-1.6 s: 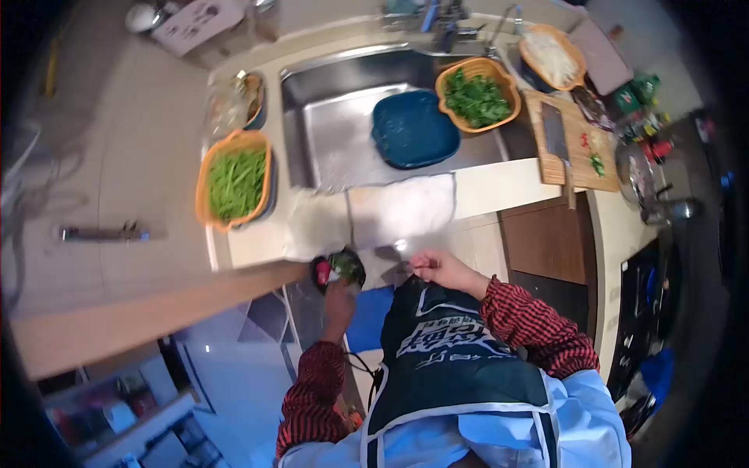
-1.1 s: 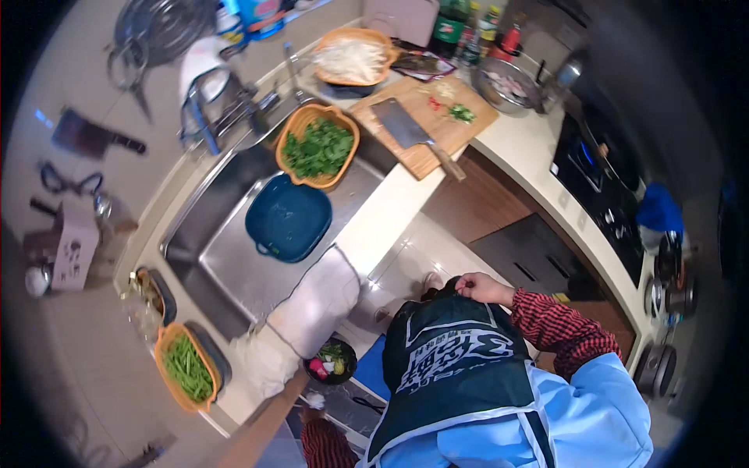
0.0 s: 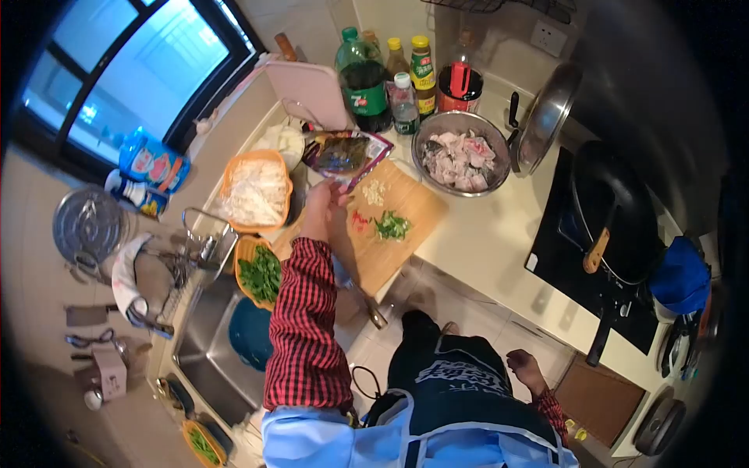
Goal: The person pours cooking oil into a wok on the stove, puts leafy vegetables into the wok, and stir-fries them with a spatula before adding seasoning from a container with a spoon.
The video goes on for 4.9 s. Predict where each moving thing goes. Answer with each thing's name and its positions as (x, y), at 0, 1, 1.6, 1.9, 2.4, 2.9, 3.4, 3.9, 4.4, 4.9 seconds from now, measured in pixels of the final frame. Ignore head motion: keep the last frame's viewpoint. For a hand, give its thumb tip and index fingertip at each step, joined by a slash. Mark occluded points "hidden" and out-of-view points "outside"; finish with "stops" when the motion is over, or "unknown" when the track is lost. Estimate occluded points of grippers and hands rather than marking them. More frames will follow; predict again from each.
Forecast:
steel bowl of raw fish slices: (461, 154) (461, 154) (461, 154) (461, 154) (461, 154) (461, 154) (457, 150) (456, 157) (443, 162) (444, 157)
clear packet of dark green pickled vegetables: (339, 153) (342, 148) (339, 150) (336, 152) (350, 153) (521, 242) (501, 231) (492, 237) (498, 234) (497, 244)
small orange seasoning packet: hidden hidden hidden hidden (329, 159) (461, 216) (468, 200) stops
left hand: (329, 176)/(335, 177) (331, 144)/(338, 154) (322, 144)/(316, 150) (326, 148)/(310, 154) (333, 150)/(321, 140) (471, 214)/(473, 203) (457, 169)/(460, 171) (458, 185)/(464, 183) (434, 202)/(432, 189) (432, 207)/(424, 182)
right hand: (508, 362)/(507, 358) (480, 302)/(480, 295) (462, 277)/(461, 270) (454, 276)/(453, 271) (453, 260)/(449, 256) (531, 238)/(536, 233) (516, 237)/(525, 230) (504, 250)/(515, 240) (502, 251)/(516, 234) (500, 260)/(516, 241)

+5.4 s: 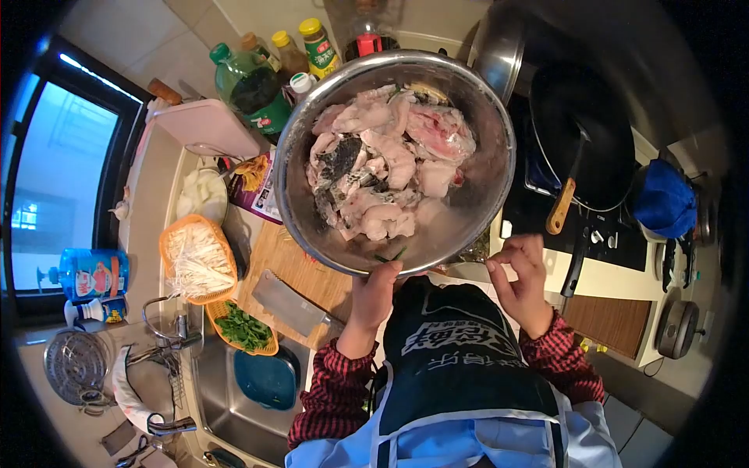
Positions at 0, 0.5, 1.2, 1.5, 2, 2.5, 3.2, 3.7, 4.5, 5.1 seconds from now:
steel bowl of raw fish slices: (394, 164) (410, 182) (413, 186) (418, 187) (420, 188) (430, 207) (421, 198) (423, 201) (436, 220) (434, 217)
large bony piece of raw fish: (440, 133) (452, 149) (454, 161) (460, 165) (462, 157) (464, 162) (467, 170) (463, 163) (466, 177) (468, 188)
left hand: (397, 263)/(390, 231) (406, 278)/(407, 249) (402, 278)/(404, 252) (405, 278)/(406, 250) (405, 282)/(412, 256) (408, 294)/(418, 274) (405, 296)/(408, 263) (406, 295)/(413, 271) (415, 306)/(424, 284) (413, 305)/(422, 286)
right hand: (493, 265)/(496, 254) (470, 211)/(467, 176) (492, 210)/(482, 195) (486, 225)/(485, 206) (475, 222)/(476, 179) (449, 192)/(440, 174) (485, 236)/(482, 231) (480, 207)/(474, 193) (442, 239)/(424, 218) (466, 260)/(458, 247)

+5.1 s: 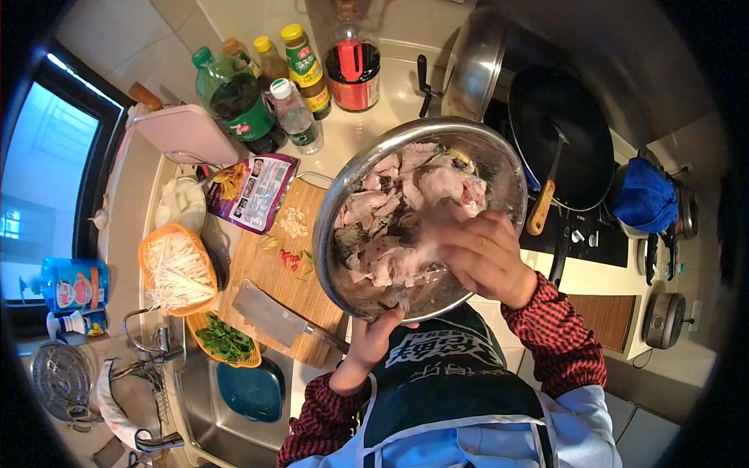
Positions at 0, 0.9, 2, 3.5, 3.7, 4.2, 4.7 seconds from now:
steel bowl of raw fish slices: (419, 220) (419, 222) (415, 230) (404, 246) (406, 257) (328, 433) outside
large bony piece of raw fish: (454, 190) (454, 211) (458, 227) (437, 220) (440, 232) (338, 401) outside
left hand: (399, 311)/(407, 291) (398, 313)/(402, 286) (397, 316)/(404, 295) (390, 318)/(392, 322) (397, 331)/(401, 339) outside outside
right hand: (455, 263)/(446, 249) (488, 227)/(474, 209) (487, 262)/(479, 240) (515, 298)/(519, 300) (513, 312)/(518, 299) (450, 379)/(445, 363) outside

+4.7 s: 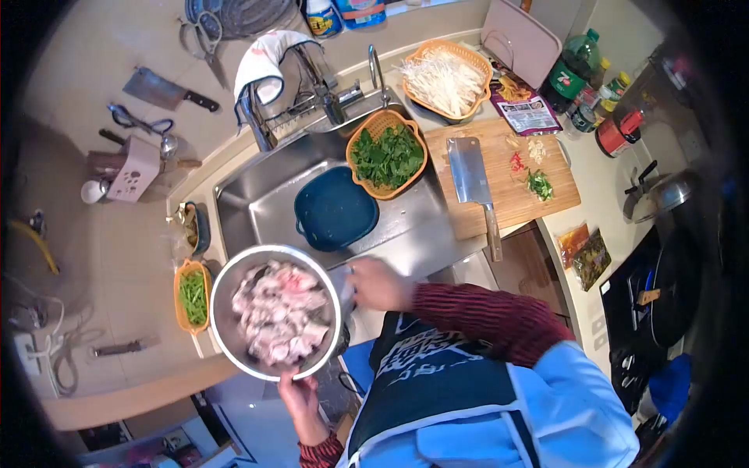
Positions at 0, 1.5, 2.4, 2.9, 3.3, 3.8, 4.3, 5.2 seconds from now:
steel bowl of raw fish slices: (276, 312) (572, 319) (333, 273) (266, 248) (270, 249) (264, 237) (262, 227) (263, 231)
white dishcloth with gray trim: (343, 284) (594, 357) (594, 357) hidden hidden hidden hidden hidden
large bony piece of raw fish: (300, 282) (589, 312) hidden hidden hidden hidden hidden hidden
left hand: (290, 366)/(295, 366) (549, 366)/(546, 369) (319, 320)/(320, 323) (272, 292)/(274, 291) (276, 292)/(279, 288) (266, 274)/(268, 273) stops
right hand: (361, 296)/(356, 283) (636, 348)/(634, 353) (384, 288)/(381, 295) (306, 248)/(312, 246) (306, 246)/(314, 244) (301, 229)/(309, 225) (297, 221)/(304, 217) (296, 226)/(304, 221)

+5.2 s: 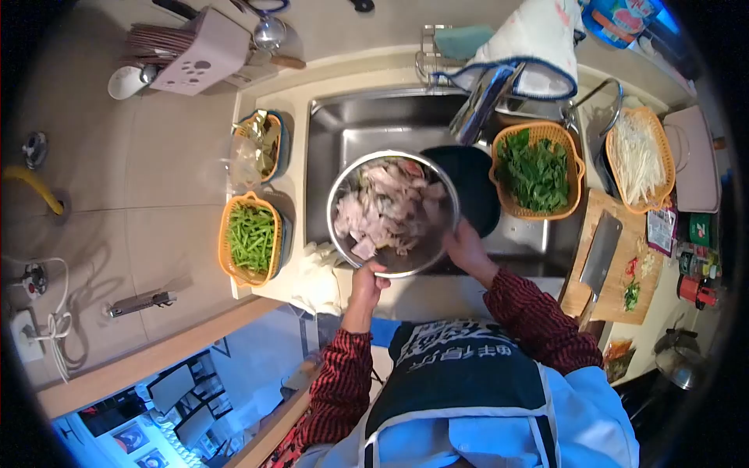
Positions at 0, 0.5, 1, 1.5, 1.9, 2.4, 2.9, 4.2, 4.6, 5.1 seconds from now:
steel bowl of raw fish slices: (393, 213) (390, 221) (395, 221) (386, 217) (390, 212) (390, 226) (385, 241) (378, 233) (377, 238) (377, 240)
left hand: (378, 268)/(377, 265) (376, 269)/(370, 272) (381, 272)/(378, 273) (374, 279)/(373, 278) (373, 267)/(369, 271) (380, 283)/(373, 288) (376, 295)/(371, 298) (367, 300)/(365, 296) (366, 305)/(364, 302) (366, 305)/(366, 305)
right hand: (443, 236)/(450, 230) (440, 236)/(447, 228) (443, 238)/(449, 228) (447, 238)/(446, 220) (445, 230)/(450, 218) (445, 247)/(453, 238) (440, 257)/(446, 245) (443, 254)/(441, 231) (444, 259)/(443, 237) (445, 260)/(443, 238)

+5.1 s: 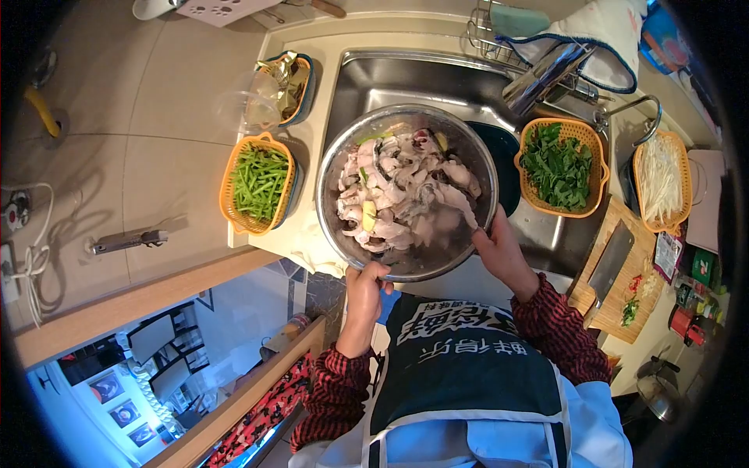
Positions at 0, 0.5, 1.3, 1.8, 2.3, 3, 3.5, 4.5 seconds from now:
right hand: (474, 227)/(476, 204) (473, 226)/(476, 202) (476, 231)/(480, 210) (473, 233)/(478, 210) (476, 232)/(479, 209) (501, 206)/(513, 181) (458, 220)/(467, 220) (481, 222)/(491, 197)

